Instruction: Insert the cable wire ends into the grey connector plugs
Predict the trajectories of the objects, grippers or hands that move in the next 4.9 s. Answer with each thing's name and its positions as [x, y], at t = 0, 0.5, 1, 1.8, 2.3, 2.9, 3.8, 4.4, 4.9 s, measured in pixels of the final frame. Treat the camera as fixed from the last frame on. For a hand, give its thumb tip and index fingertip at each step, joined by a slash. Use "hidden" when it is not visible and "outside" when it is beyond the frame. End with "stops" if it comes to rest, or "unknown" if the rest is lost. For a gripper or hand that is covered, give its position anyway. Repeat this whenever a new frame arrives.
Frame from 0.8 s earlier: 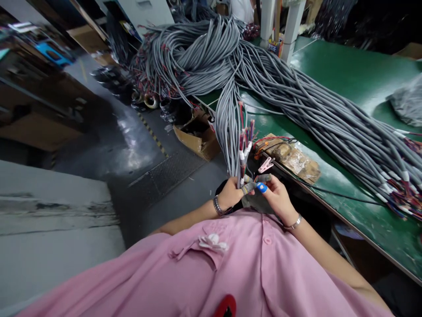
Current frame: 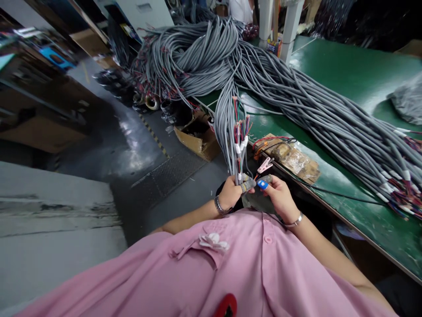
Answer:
right hand: [259, 183]/[261, 185] [260, 187]/[261, 189] [258, 181]/[259, 184] [266, 177]/[266, 182] [255, 182]/[256, 184] [253, 181]/[253, 184] [253, 182]/[256, 186] stops

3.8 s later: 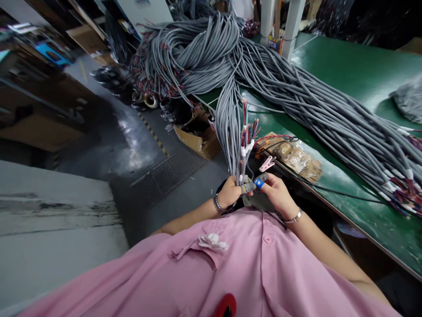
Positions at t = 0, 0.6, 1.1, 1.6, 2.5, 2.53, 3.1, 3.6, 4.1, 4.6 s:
bunch of grey cables with coloured wire ends: [242, 163] [245, 165] [238, 161] [245, 163] [241, 156] [242, 156] [250, 154] [252, 155] [248, 156] [243, 154]
left hand: [256, 185]/[252, 193] [257, 189]/[252, 193] [255, 183]/[252, 190] [260, 187]/[255, 194] [255, 181]/[251, 186] [255, 181]/[251, 185] [257, 178]/[257, 180] [259, 178]/[259, 179] [260, 184]/[255, 187] [260, 177]/[255, 182]
right hand: [256, 181]/[259, 185] [256, 184]/[257, 185] [259, 182]/[259, 183] [258, 181]/[259, 183] [273, 164]/[263, 170] [272, 164]/[263, 170] [275, 159]/[266, 165] [276, 158]/[268, 165] [281, 160]/[267, 167] [279, 162]/[267, 168]

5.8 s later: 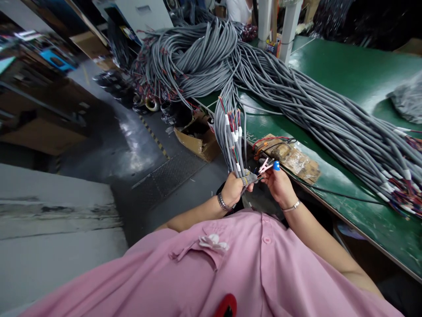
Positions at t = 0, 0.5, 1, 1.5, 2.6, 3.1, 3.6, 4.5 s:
bunch of grey cables with coloured wire ends: [237, 157] [238, 157] [232, 157] [235, 156] [242, 166] [249, 170] [243, 165] [237, 163]
left hand: [256, 176]/[253, 184] [256, 175]/[253, 184] [252, 175]/[252, 181] [254, 176]/[251, 184] [257, 191]/[251, 197] [258, 192]/[253, 196] [256, 185]/[254, 192] [255, 183]/[252, 188]
right hand: [276, 163]/[265, 168] [277, 161]/[264, 165] [276, 162]/[265, 166] [271, 161]/[263, 164] [257, 183]/[261, 188] [257, 180]/[257, 187] [259, 184]/[260, 187] [259, 179]/[259, 180]

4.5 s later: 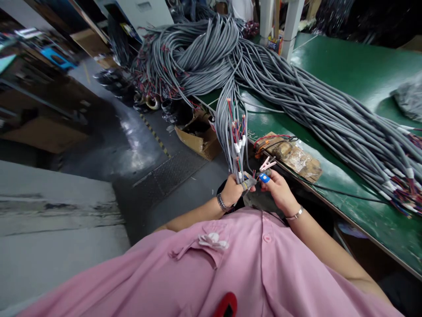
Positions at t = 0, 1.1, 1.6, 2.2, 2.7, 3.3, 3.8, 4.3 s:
right hand: [260, 176]/[260, 178] [256, 174]/[258, 178] [258, 178]/[259, 180] [273, 170]/[267, 175] [276, 160]/[264, 169] [274, 157]/[264, 164] [281, 158]/[265, 165] [272, 161]/[267, 167]

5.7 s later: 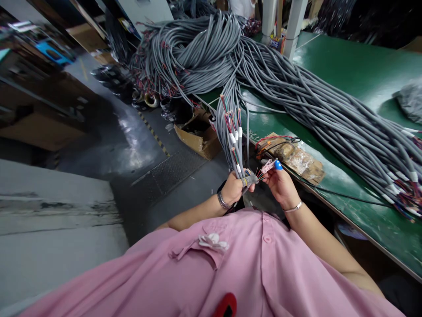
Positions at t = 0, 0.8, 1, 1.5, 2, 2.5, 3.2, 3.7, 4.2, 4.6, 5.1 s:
right hand: [277, 162]/[267, 165] [284, 161]/[269, 166] [277, 162]/[268, 165] [277, 162]/[266, 165] [280, 162]/[268, 166] [282, 161]/[271, 167] [280, 162]/[269, 166] [279, 162]/[268, 166] [277, 161]/[269, 163] [282, 163]/[267, 168] [262, 181]/[262, 182]

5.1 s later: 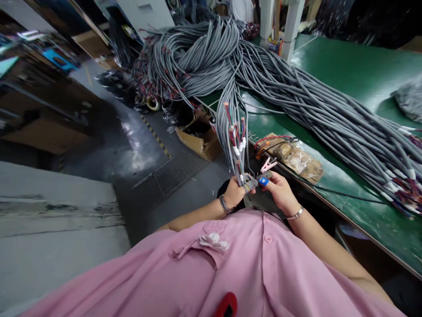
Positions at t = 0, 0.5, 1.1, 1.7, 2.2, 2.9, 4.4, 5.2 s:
left hand: [258, 183]/[255, 189] [261, 186]/[256, 190] [258, 182]/[255, 187] [256, 179]/[253, 186] [257, 178]/[254, 186] [259, 180]/[254, 187] [258, 175]/[255, 182] [255, 173]/[253, 181]
right hand: [261, 180]/[261, 181] [261, 181]/[262, 182] [263, 179]/[264, 182] [260, 179]/[263, 185] [261, 182]/[262, 185] [261, 178]/[263, 181] [277, 158]/[266, 164] [278, 162]/[267, 167]

